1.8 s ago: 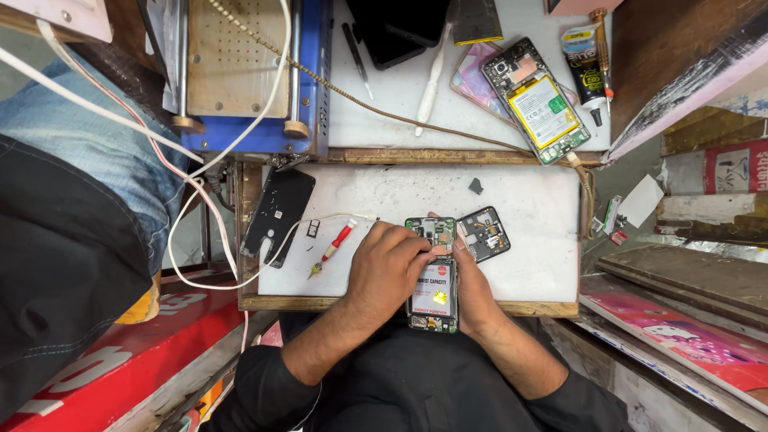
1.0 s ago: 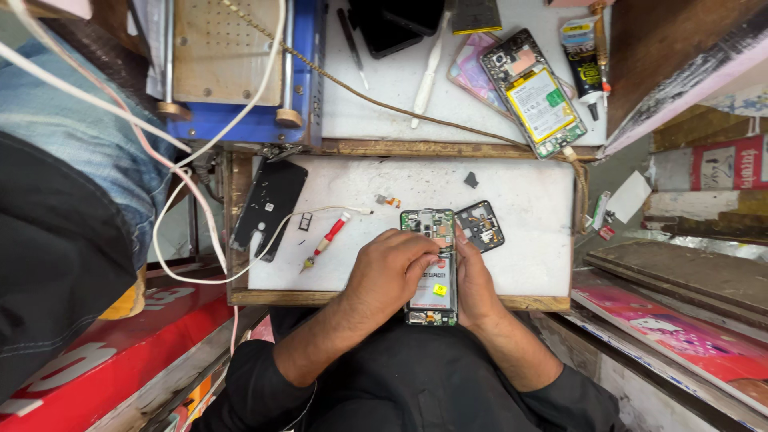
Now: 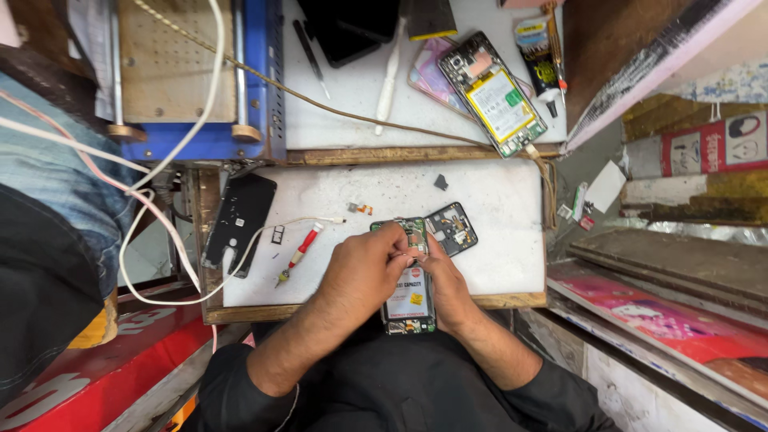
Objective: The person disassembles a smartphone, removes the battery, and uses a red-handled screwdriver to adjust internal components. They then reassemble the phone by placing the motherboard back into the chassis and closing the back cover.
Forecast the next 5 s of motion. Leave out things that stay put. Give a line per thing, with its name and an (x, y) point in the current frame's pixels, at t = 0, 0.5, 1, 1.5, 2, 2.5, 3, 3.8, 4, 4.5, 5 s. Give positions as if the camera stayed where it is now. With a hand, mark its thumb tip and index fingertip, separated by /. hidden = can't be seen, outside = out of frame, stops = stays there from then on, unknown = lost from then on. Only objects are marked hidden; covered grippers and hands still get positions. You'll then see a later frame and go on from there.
small metal bracket with copper tape: (359, 209) (359, 209) (357, 207) (372, 226) (391, 249) (391, 252) (391, 254) hidden hidden hidden hidden
left hand: (415, 254)/(401, 245) (390, 259)/(374, 216) (343, 214)/(342, 197) (352, 232)/(352, 225) (370, 259)/(372, 242) (389, 259)/(411, 243) (375, 252)/(371, 229) (382, 258)/(376, 227) stops
right hand: (421, 254)/(403, 229) (417, 256)/(399, 222) (429, 251)/(412, 222) (447, 239)/(413, 217) (438, 241)/(409, 222) (429, 248)/(408, 225) (416, 254)/(405, 229) (411, 258)/(408, 235) stops

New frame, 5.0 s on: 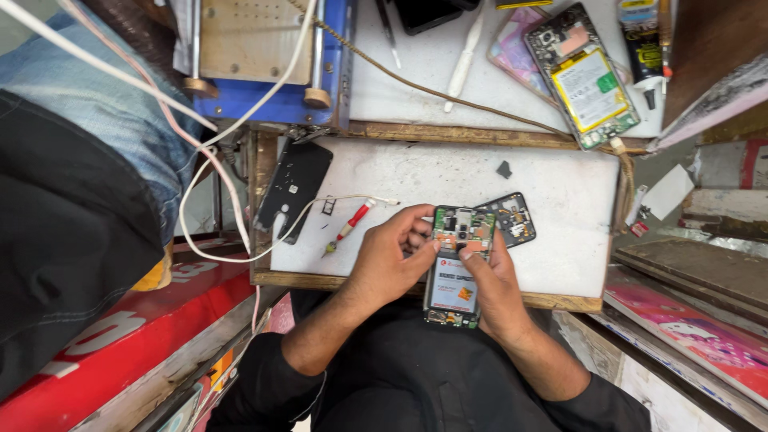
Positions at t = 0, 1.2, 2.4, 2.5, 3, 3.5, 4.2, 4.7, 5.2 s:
opened smartphone with white-labelled battery: (458, 266) (504, 252) (498, 254) (497, 255) stops
red-handled screwdriver: (348, 228) (304, 239) (289, 154) (292, 155) (298, 148) (280, 149) (299, 149) (308, 151) (348, 212)
left hand: (440, 246)/(438, 211) (303, 244)/(299, 236) (313, 138)/(302, 129) (317, 137)/(304, 128) (321, 131)/(307, 121) (301, 134)/(291, 119) (310, 136)/(307, 119) (310, 134)/(307, 126) (365, 210)/(356, 202)
right hand: (465, 252)/(464, 223) (536, 231)/(492, 211) (534, 234)/(485, 218) (531, 235)/(483, 218) stops

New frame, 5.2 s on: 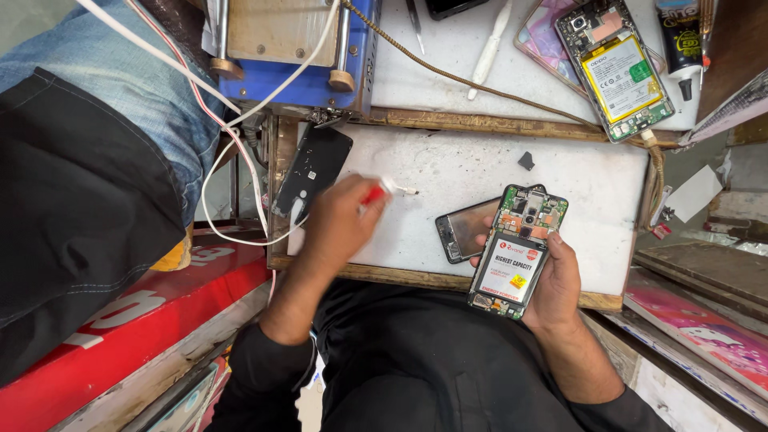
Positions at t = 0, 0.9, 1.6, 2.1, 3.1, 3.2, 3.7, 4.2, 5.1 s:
opened smartphone with white-labelled battery: (517, 252) (505, 254) (502, 255) (506, 254) (487, 264) (483, 269) (491, 245) (496, 251) (495, 255)
red-handled screwdriver: (370, 198) (360, 200) (284, 147) (260, 153) (325, 164) (327, 177) (330, 144) (291, 137) (295, 140)
left hand: (386, 197)/(377, 189) (373, 203)/(341, 166) (307, 148)/(227, 118) (278, 140)/(268, 125) (323, 151)/(322, 137) (322, 169)/(323, 156) (323, 129)/(324, 115) (325, 117)/(307, 116) (328, 119)/(314, 108)
right hand: (553, 230)/(505, 212) (540, 232)/(489, 219) (536, 230)/(482, 220) (541, 230)/(486, 219) (516, 239)/(468, 232) (510, 241)/(458, 239) (519, 220)/(468, 213) (529, 223)/(475, 214) (527, 225)/(473, 215)

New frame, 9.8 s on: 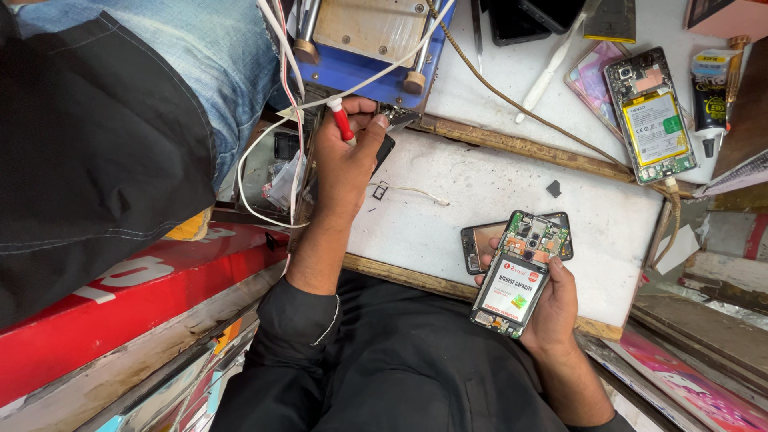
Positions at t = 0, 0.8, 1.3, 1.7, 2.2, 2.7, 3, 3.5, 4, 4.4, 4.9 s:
red-handled screwdriver: (344, 126) (342, 129) (338, 148) (350, 144) (344, 135) (421, 223) (393, 209) (402, 201) (401, 201) (401, 203) (389, 203)
left hand: (383, 120)/(374, 108) (382, 126)/(363, 105) (376, 144)/(369, 138) (384, 129)/(378, 123) (375, 124)/(374, 128) (424, 229)/(425, 217) (403, 213)/(393, 185) (413, 204)/(391, 167) (413, 205)/(390, 169) (414, 208)/(391, 171) (408, 209)/(396, 195)
right hand: (555, 256)/(506, 238) (556, 257)/(505, 239) (558, 257)/(507, 239) (557, 259)/(505, 241) (553, 257)/(504, 241) (551, 262)/(501, 245) (548, 266)/(501, 248) (552, 267)/(503, 245) (554, 266)/(502, 243) (552, 266)/(501, 245) (551, 266)/(493, 250)

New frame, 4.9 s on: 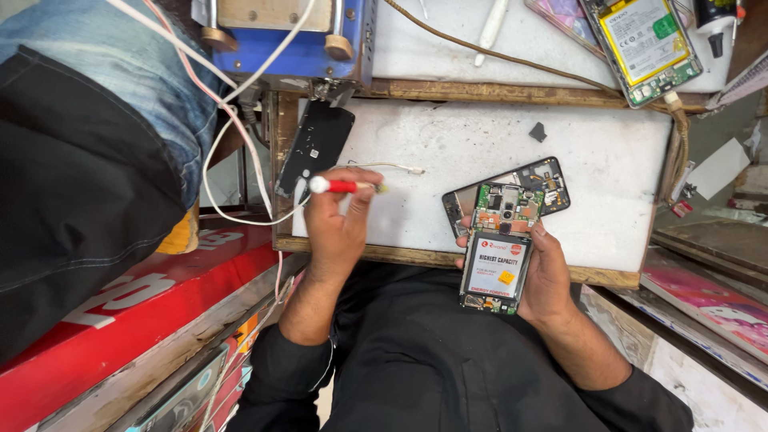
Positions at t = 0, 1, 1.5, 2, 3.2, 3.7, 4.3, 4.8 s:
red-handled screwdriver: (350, 186) (296, 137) (315, 146) (304, 138) (304, 133) (359, 192) (374, 198) (455, 219)
left hand: (372, 188)/(357, 176) (312, 126)/(295, 121) (328, 133)/(311, 137) (324, 121)/(302, 124) (324, 117)/(297, 120) (373, 198)/(328, 161) (391, 204)/(344, 164) (468, 231)/(431, 183)

